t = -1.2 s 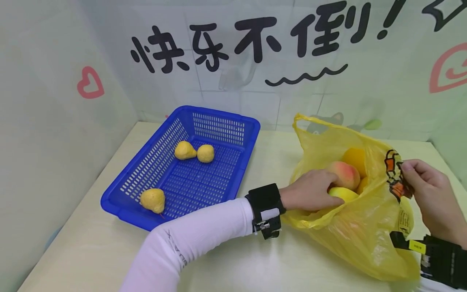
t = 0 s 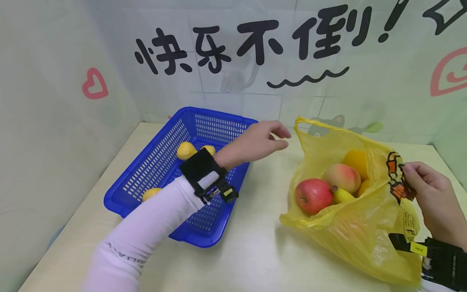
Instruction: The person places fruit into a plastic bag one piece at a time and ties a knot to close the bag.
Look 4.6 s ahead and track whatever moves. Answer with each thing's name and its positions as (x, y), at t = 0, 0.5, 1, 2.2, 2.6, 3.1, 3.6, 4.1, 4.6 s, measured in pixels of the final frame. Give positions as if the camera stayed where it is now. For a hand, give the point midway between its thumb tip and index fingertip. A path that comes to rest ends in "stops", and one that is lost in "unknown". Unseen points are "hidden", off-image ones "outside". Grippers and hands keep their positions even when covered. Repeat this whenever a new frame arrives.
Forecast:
small yellow pear: (209, 151) (209, 151) (209, 151) (209, 157) (210, 157) (211, 155) (213, 158) (219, 135) (255, 136)
left hand: (284, 141) (243, 127) (225, 138) (212, 154) (212, 153) (211, 154) (214, 158) (222, 137) (258, 139)

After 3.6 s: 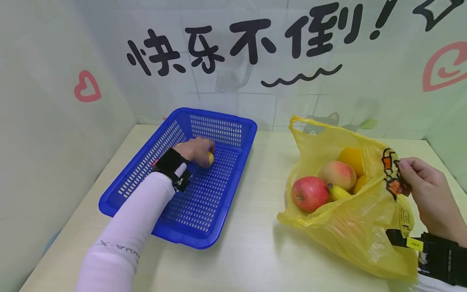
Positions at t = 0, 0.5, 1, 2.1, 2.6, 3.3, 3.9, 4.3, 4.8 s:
small yellow pear: (209, 158) (214, 136) (249, 136) (326, 165) (339, 161) (353, 180) (356, 187) stops
left hand: (209, 158) (217, 137) (253, 139) (322, 166) (335, 162) (349, 179) (350, 186) (347, 186) (344, 172)

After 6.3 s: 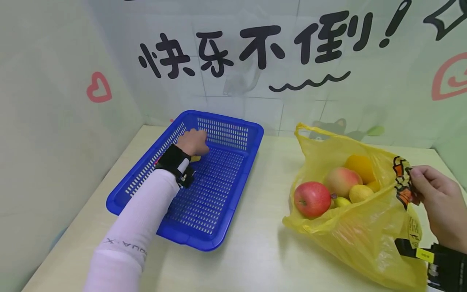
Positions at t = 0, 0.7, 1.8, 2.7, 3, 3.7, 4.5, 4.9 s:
small yellow pear: (193, 158) hidden (193, 160) (242, 128) (267, 139) (330, 155) (362, 168) (365, 170)
left hand: (201, 147) (196, 159) (197, 158) (244, 132) (270, 137) (325, 159) (355, 171) (359, 170)

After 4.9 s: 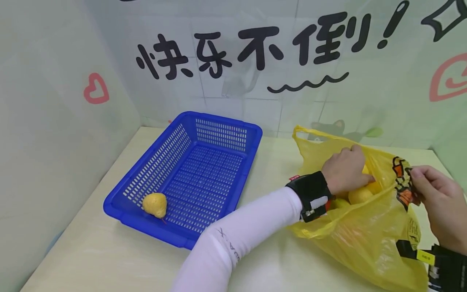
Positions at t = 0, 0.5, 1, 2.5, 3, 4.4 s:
left hand: (358, 171) (364, 175) (366, 180) (330, 165) (269, 156) (170, 203)

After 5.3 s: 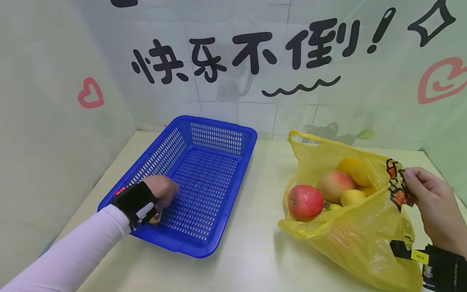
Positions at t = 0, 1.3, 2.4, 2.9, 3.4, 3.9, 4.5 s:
small yellow pear: (154, 217) (206, 170) (284, 181) (309, 175) (334, 172) (353, 178) (364, 180)
left hand: (163, 205) (211, 171) (283, 180) (305, 176) (325, 173) (340, 178) (355, 180)

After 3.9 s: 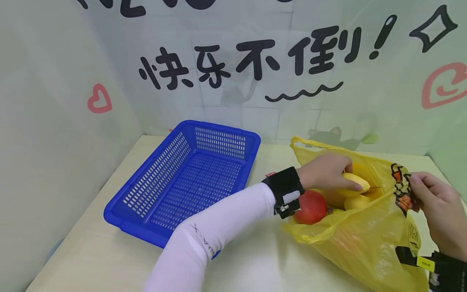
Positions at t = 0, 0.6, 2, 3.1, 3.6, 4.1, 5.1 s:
small yellow pear: (355, 182) (368, 185) (367, 187) stops
left hand: (343, 182) (358, 185) (359, 186) (359, 187) (346, 181) (323, 150) (296, 143)

